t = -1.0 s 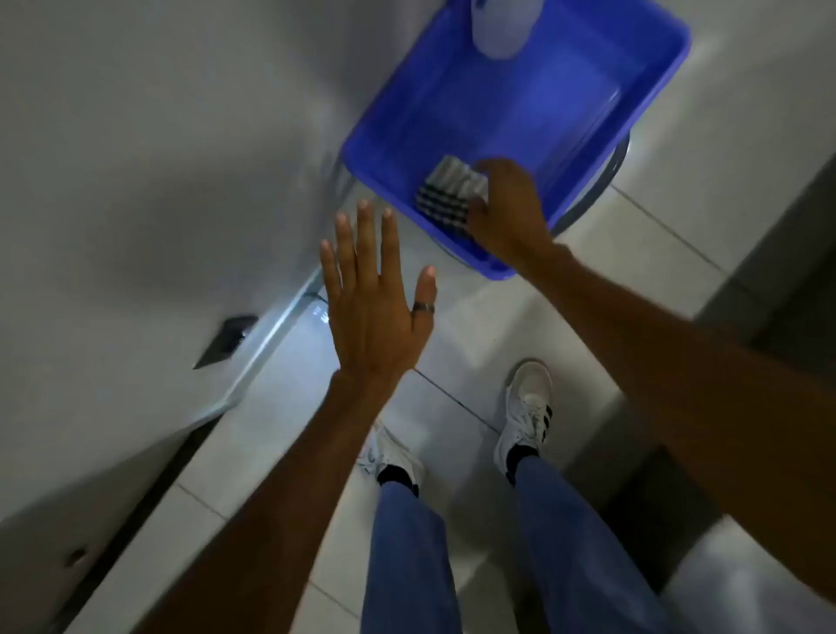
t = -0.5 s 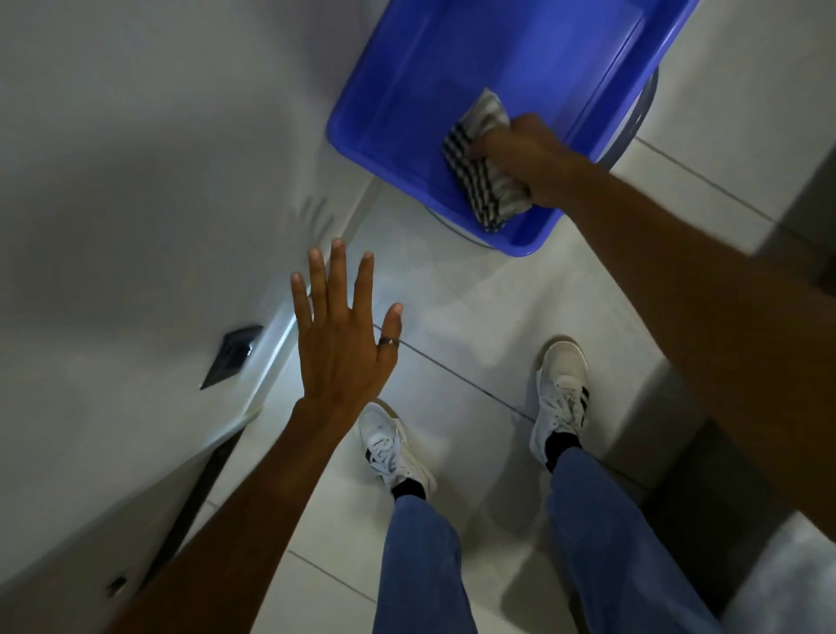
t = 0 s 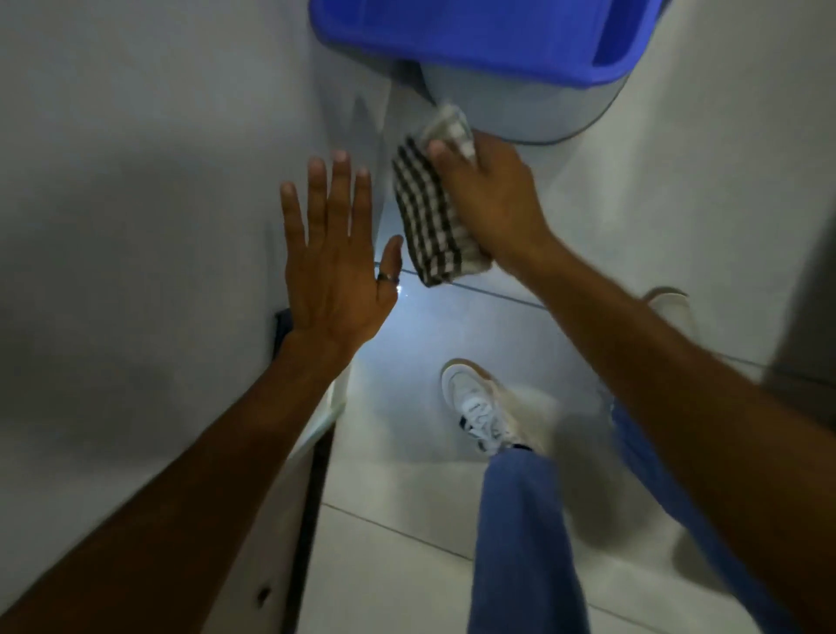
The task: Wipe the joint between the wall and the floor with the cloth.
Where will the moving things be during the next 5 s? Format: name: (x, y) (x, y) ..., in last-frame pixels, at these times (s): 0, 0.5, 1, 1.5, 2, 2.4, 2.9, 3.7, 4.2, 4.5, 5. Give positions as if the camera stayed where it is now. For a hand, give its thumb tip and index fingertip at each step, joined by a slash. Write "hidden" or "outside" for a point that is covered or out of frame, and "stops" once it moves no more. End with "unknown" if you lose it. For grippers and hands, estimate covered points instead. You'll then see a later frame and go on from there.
black and white checkered cloth: (434, 203) (387, 260) (399, 106) (392, 165) (398, 89) (377, 205) (378, 226) (371, 245) (357, 337) (357, 308) (365, 280)
left hand: (394, 229)/(347, 161) (366, 250)/(349, 190) (370, 219)/(364, 154) (378, 173)/(380, 114) (351, 189)/(351, 128) (355, 214)/(349, 156) (348, 243)/(318, 189) (288, 363)/(261, 343) stops
right hand: (440, 141)/(438, 167) (387, 273)/(383, 259) (397, 113)/(403, 101) (383, 196)/(392, 165) (403, 109)/(405, 82) (371, 237)/(377, 212) (374, 247)/(385, 220) (356, 274)/(376, 250) (326, 356)/(359, 336) (335, 332)/(365, 302) (341, 295)/(372, 277)

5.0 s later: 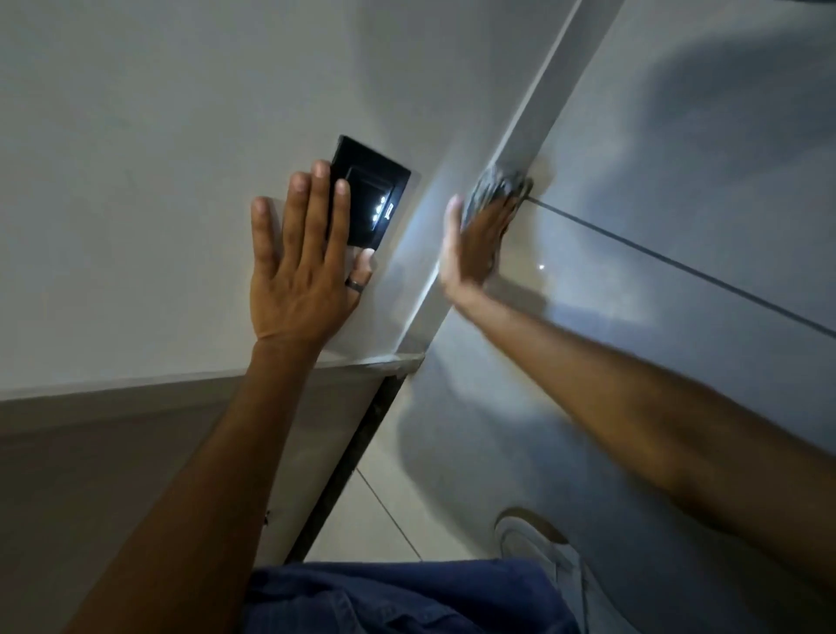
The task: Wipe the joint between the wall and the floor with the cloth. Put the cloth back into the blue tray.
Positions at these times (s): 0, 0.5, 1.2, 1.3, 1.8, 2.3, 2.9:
black and white checkered cloth: (494, 196) (435, 295) outside outside (491, 200) (466, 430) hidden
left hand: (353, 236)/(316, 175) (354, 239)/(320, 179) (356, 242)/(320, 183) (356, 241)/(320, 182) (357, 240)/(322, 178) (471, 205)/(474, 142) unknown
right hand: (454, 199)/(505, 202) (399, 321)/(448, 287) outside outside (457, 235)/(498, 209) (434, 396)/(435, 401) unknown

